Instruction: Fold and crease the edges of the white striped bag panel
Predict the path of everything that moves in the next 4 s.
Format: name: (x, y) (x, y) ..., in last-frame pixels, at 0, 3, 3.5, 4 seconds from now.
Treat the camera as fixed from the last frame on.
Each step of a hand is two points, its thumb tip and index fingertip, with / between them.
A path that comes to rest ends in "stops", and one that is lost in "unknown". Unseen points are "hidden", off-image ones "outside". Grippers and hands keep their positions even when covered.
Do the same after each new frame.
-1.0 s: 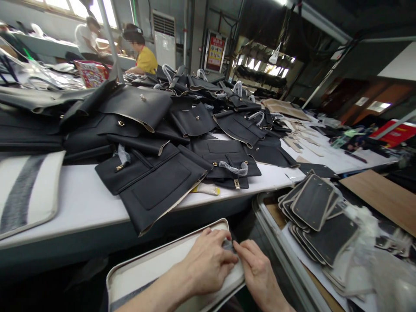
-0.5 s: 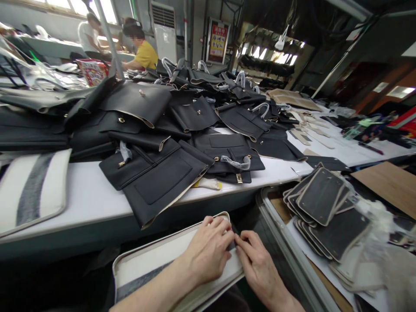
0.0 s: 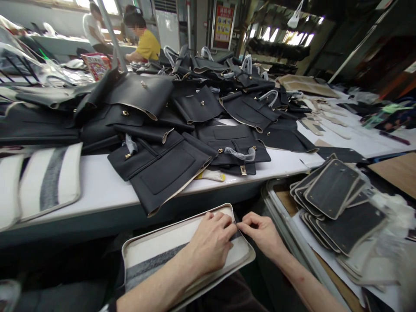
white striped bag panel with black bag body: (185, 256) (199, 253) (197, 255) (190, 259)
left hand: (233, 245)/(234, 237) (236, 259)/(252, 234) (237, 258)/(251, 239) (229, 264)/(233, 246)

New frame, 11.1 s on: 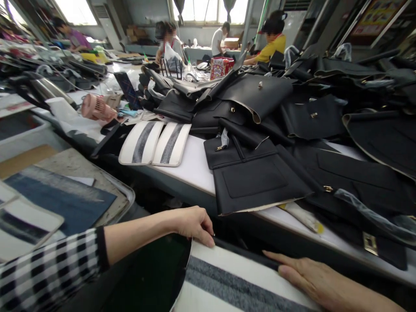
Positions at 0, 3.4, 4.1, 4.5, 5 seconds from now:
white striped bag panel with black bag body: (244, 288) (252, 309) (254, 305) (252, 302) (258, 306)
left hand: (213, 250)/(212, 241) outside outside outside outside

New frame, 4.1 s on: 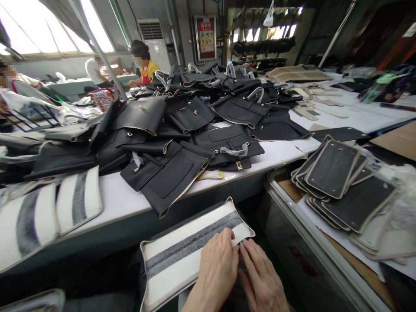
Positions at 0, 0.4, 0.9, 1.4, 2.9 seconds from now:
left hand: (231, 249)/(235, 245) (216, 258)/(221, 262) (204, 267)/(205, 273) (185, 283)/(188, 288) (160, 301)/(160, 306)
right hand: (246, 271)/(242, 249) (234, 273)/(236, 250) (219, 284)/(219, 261) (208, 293)/(204, 271) outside/(173, 299)

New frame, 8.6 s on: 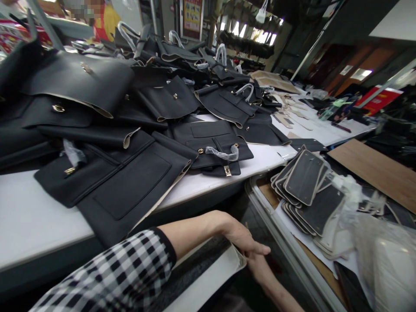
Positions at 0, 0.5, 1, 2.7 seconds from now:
yellow scraper with wrapped handle: hidden (266, 289) (256, 285) (228, 284)
left hand: (269, 259)/(248, 266) (238, 268)/(253, 254) (238, 266)/(253, 252) (238, 265)/(236, 252)

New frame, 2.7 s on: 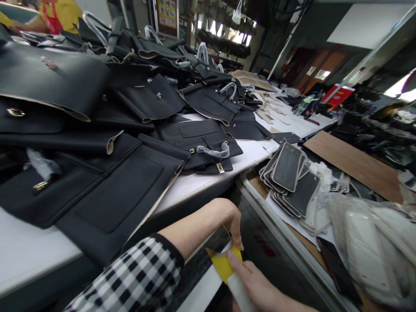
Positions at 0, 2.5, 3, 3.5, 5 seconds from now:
white striped bag panel with black bag body: (198, 277) (199, 257) (201, 257) (201, 264) (207, 257)
yellow scraper with wrapped handle: (233, 276) hidden hidden (235, 219) (225, 207)
left hand: (241, 255)/(237, 244) (215, 215)/(215, 227) (214, 218)/(214, 226) (216, 223)/(211, 209) (214, 218)/(208, 229)

